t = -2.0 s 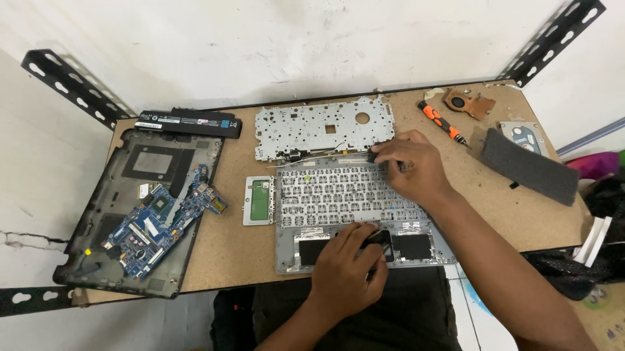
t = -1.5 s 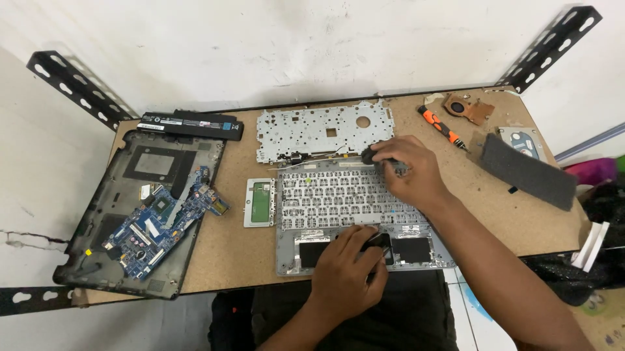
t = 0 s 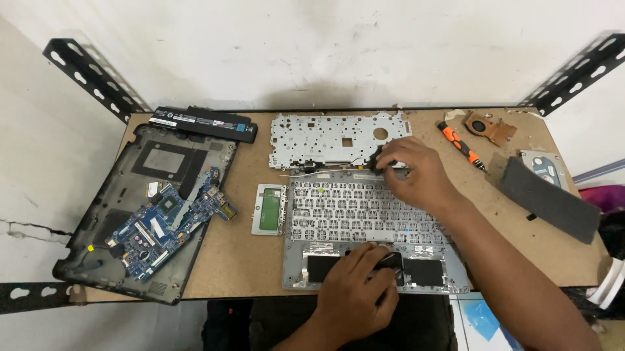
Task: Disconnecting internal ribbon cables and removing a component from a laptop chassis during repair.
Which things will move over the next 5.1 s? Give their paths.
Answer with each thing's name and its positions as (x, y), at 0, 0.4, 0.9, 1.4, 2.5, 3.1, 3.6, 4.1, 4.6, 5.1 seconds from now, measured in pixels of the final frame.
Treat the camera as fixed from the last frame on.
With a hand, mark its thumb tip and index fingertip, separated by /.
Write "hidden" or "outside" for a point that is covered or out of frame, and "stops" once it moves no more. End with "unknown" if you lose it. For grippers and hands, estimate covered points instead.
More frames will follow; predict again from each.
small dark gray foam piece: (376, 161) (371, 166) (378, 170) (378, 167) (363, 171) (360, 174) (365, 174) (370, 172) (379, 172) (399, 156)
right hand: (384, 168)/(376, 168) (377, 171)/(370, 170) (372, 171)/(370, 161) (374, 174)/(370, 153) (366, 177)/(361, 166) (371, 179)/(363, 173) (375, 180)/(369, 172) (380, 177)/(373, 173) (387, 175)/(379, 169) (408, 162)/(404, 154)

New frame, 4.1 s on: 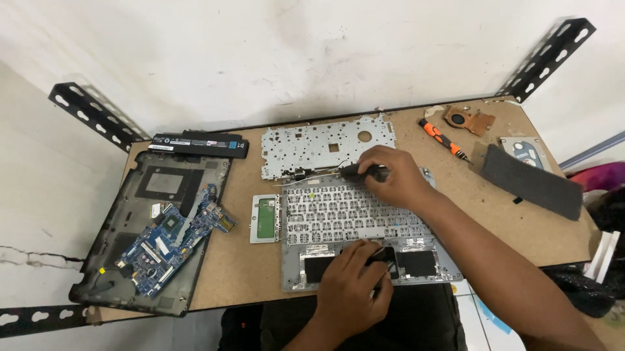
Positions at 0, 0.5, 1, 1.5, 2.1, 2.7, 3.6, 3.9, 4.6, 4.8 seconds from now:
small dark gray foam piece: (356, 173) (365, 172) (382, 155) (388, 162) (392, 161) (390, 161) (405, 166) (402, 166) (406, 162) (401, 173)
right hand: (366, 177)/(358, 174) (373, 174)/(365, 169) (392, 160)/(386, 153) (392, 165)/(390, 162) (396, 163)/(393, 164) (399, 163)/(394, 165) (420, 165)/(410, 168) (412, 162)/(403, 164) (422, 155)/(411, 162) (413, 161)/(402, 168)

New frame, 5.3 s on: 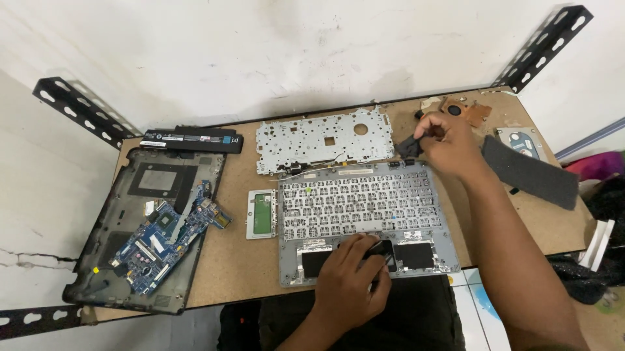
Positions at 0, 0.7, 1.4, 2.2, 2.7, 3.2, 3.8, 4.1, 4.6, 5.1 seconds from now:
small dark gray foam piece: (410, 147) (431, 140) (415, 141) (443, 234) (449, 236) (452, 235) (450, 233) (447, 235) (452, 234) (454, 234)
right hand: (427, 141)/(417, 143) (436, 130)/(431, 137) (427, 132)/(418, 134) (445, 246)/(446, 239) (450, 245)/(456, 243) (455, 242)/(463, 244) (449, 242)/(456, 239) (448, 242)/(455, 234) (456, 241)/(452, 227) (458, 233)/(463, 226)

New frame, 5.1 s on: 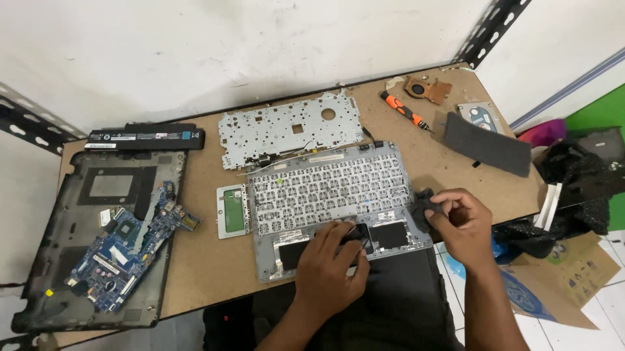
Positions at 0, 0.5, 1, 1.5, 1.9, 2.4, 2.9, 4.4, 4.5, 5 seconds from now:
small dark gray foam piece: (426, 211) (421, 212) (426, 211) (420, 217) (411, 186) (378, 177) (360, 179) (366, 169) (364, 168) (360, 180)
black keyboard ribbon cable with white label: (357, 232) (357, 232) (360, 231) (360, 231) (356, 216) (341, 185) (336, 184) (338, 182) stops
left hand: (363, 251)/(361, 245) (364, 251)/(361, 246) (364, 249)/(363, 245) (365, 250)/(362, 244) (350, 226)/(350, 223) (335, 169)/(334, 168) (329, 171)/(329, 169) (330, 170)/(332, 161) (331, 170)/(335, 163) (334, 175)/(338, 166)
right hand: (430, 209)/(434, 201) (428, 211)/(430, 203) (429, 213)/(432, 208) (426, 224)/(424, 219) (417, 196)/(416, 183) (389, 181)/(366, 153) (368, 187)/(345, 160) (363, 183)/(377, 174) (364, 185)/(377, 168) (360, 187)/(348, 168)

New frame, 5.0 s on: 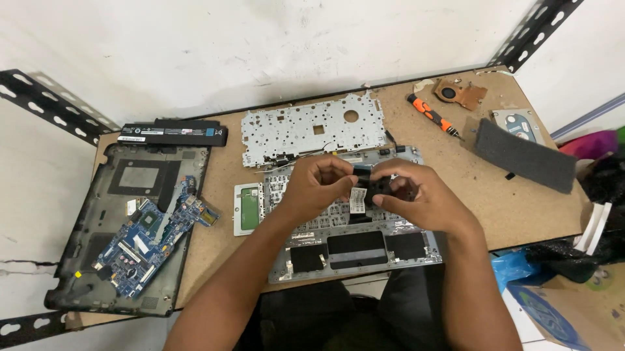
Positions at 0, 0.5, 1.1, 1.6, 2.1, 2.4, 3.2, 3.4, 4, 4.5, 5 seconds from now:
small dark gray foam piece: (380, 188) (378, 199) (378, 201) (380, 205) (381, 205) (378, 202) (469, 161) (495, 131) (409, 106) (365, 142) (363, 150)
left hand: (352, 181)/(357, 173) (357, 187)/(362, 177) (356, 187)/(362, 178) (360, 191)/(366, 181) (362, 191)/(366, 183) (355, 186)/(360, 177) (350, 179)/(352, 174) (352, 177)/(353, 176) (352, 177)/(353, 170) (349, 177)/(351, 172) (347, 174)/(347, 166)
right hand: (378, 196)/(368, 175) (377, 193)/(368, 189) (376, 195)/(368, 192) (381, 199)/(373, 198) (381, 201)/(375, 200) (381, 195)/(373, 192) (480, 129)/(476, 131) (513, 103)/(507, 103) (405, 99)/(401, 95) (368, 126)/(361, 123) (366, 132)/(358, 130)

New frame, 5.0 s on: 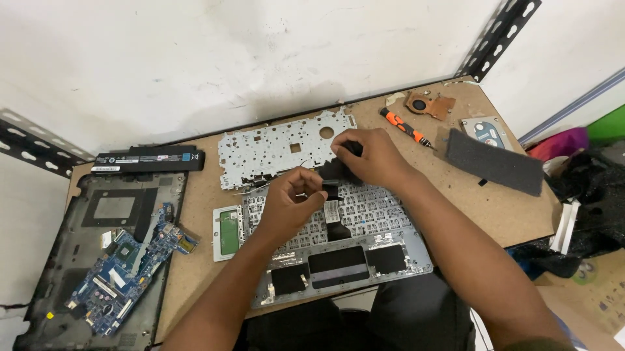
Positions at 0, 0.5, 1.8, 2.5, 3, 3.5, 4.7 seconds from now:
small dark gray foam piece: (338, 167) (334, 171) (300, 159) (303, 172) (307, 191) (310, 191) (312, 192)
black keyboard ribbon cable with white label: (332, 207) (335, 224) stops
orange and black screwdriver: (404, 127) (404, 127) (395, 118) (456, 76) (458, 80) (427, 88) (413, 108)
left hand: (323, 191)/(323, 183) (327, 195)/(325, 185) (298, 176)/(289, 158) (296, 183)/(293, 158) (291, 167)/(297, 167) (300, 174)/(302, 173) (307, 177)/(312, 178)
right hand: (339, 149)/(331, 147) (333, 150)/(328, 148) (393, 122)/(391, 104) (460, 72)/(467, 57) (458, 74)/(469, 62) (423, 91)/(409, 77) (403, 121)/(398, 108)

